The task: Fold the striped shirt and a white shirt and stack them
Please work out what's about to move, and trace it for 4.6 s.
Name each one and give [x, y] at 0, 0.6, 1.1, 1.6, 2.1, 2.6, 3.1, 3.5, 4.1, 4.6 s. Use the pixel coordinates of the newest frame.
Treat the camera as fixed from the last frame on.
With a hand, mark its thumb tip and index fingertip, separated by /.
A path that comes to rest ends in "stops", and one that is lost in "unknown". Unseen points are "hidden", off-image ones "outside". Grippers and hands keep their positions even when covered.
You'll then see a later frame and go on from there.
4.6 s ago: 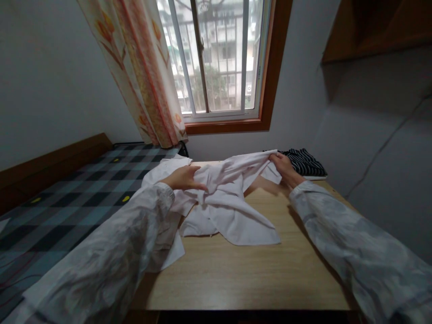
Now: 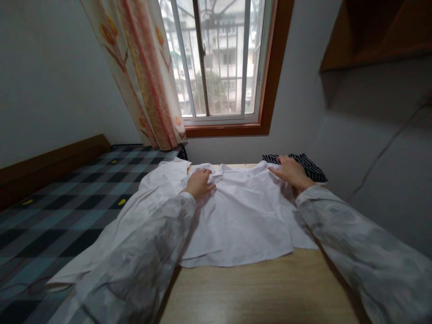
white button-up shirt: [242, 212] [242, 215] [241, 217] [239, 219] stops
left hand: [215, 186]/[212, 176] [219, 173]/[216, 179] [229, 184]/[223, 183] [228, 187]/[229, 185] [227, 180]/[227, 185] [234, 187]/[230, 184] [231, 185]/[230, 184] [230, 183]/[230, 184] [232, 184]/[228, 187] [233, 186]/[230, 189]
right hand: [269, 170]/[276, 164] [272, 161]/[268, 162] [253, 174]/[253, 175] [245, 181]/[245, 182] [235, 179]/[236, 174] [234, 182]/[230, 171] [233, 183]/[229, 182] [237, 184]/[235, 183] [232, 187]/[232, 189] [232, 185]/[232, 186]

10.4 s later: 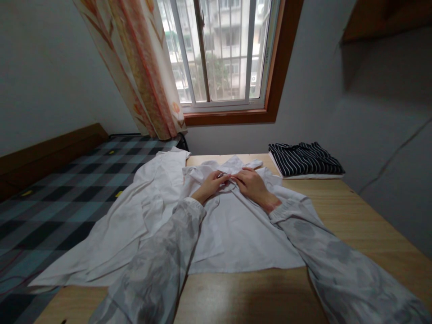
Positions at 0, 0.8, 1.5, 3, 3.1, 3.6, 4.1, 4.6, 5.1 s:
left hand: [233, 175]/[228, 182] [231, 178]/[224, 174] [232, 185]/[231, 185] [235, 182]/[233, 177] stops
right hand: [233, 178]/[231, 181] [244, 171]/[243, 166] [248, 183]/[249, 185] [232, 176]/[235, 175] [233, 176]/[236, 175] [233, 177]/[236, 175] [235, 178]/[236, 179] stops

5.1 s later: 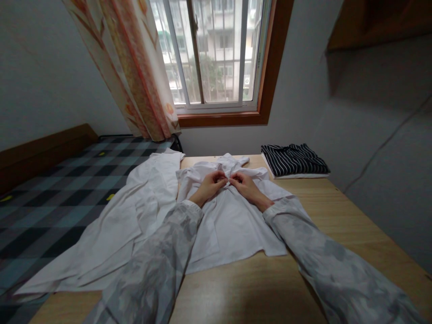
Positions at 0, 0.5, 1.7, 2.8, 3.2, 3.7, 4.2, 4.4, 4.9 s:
white button-up shirt: [232, 211] [232, 210] [231, 211] [231, 198] [235, 200] stops
left hand: [229, 181]/[227, 179] [231, 178]/[229, 180] [223, 171]/[222, 174] [221, 174]/[221, 175] [233, 180]/[231, 185] [235, 183]/[232, 184] stops
right hand: [229, 179]/[230, 182] [229, 177]/[230, 179] [229, 184]/[228, 182] [238, 171]/[238, 175] [239, 178]/[238, 177] [239, 178]/[241, 179] [236, 179]/[236, 180] stops

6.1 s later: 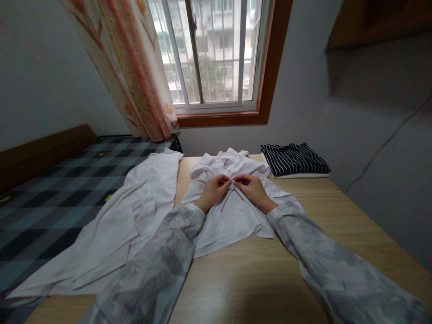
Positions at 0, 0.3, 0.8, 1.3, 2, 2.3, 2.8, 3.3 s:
left hand: [232, 181]/[231, 184] [232, 181]/[232, 183] [233, 181]/[231, 184] [232, 181]/[231, 185] [231, 180]/[228, 185] [230, 179]/[227, 183] [222, 192]/[215, 187] [217, 198]/[215, 192]
right hand: [234, 183]/[233, 181] [233, 181]/[233, 180] [233, 183]/[231, 181] [233, 183]/[233, 184] [234, 184]/[232, 187] [235, 182]/[230, 181] [246, 194]/[247, 188] [245, 198]/[239, 195]

